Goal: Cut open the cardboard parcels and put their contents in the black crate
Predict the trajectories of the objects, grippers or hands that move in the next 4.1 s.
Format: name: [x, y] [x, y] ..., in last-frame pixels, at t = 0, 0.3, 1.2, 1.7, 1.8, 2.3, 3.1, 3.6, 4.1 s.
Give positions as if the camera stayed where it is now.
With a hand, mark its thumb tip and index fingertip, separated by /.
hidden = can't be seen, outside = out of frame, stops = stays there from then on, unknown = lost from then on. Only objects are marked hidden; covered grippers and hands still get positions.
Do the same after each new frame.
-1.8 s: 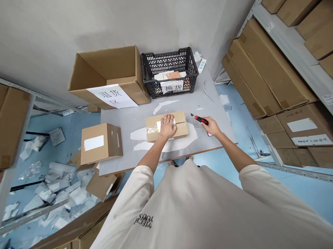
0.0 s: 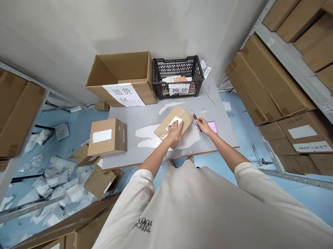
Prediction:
flat taped cardboard parcel with white label: [174, 124] [168, 127] stops
red and black utility knife: [197, 120] [192, 127] [192, 125] [194, 130] [193, 128] [195, 136] [193, 131] [193, 131] [201, 124]
left hand: [181, 136]/[182, 121] [176, 139]/[179, 124] [179, 142]/[180, 129] [179, 142]/[180, 129] [179, 143]/[180, 129] [179, 142]/[180, 128] [176, 128]/[178, 117] stops
right hand: [195, 119]/[196, 121] [190, 125]/[192, 128] [194, 126]/[193, 127] [193, 132]/[194, 133] [192, 132]/[194, 133] [192, 136]/[195, 138] [194, 135]/[192, 130] [193, 133]/[192, 128] [201, 127]/[201, 122]

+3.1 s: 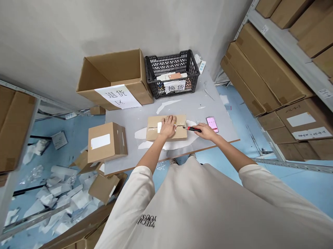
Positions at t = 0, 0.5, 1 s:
red and black utility knife: [193, 129] [193, 128] [200, 121]
right hand: [194, 132]/[191, 127] [193, 131]/[191, 126] [200, 124]/[200, 119]

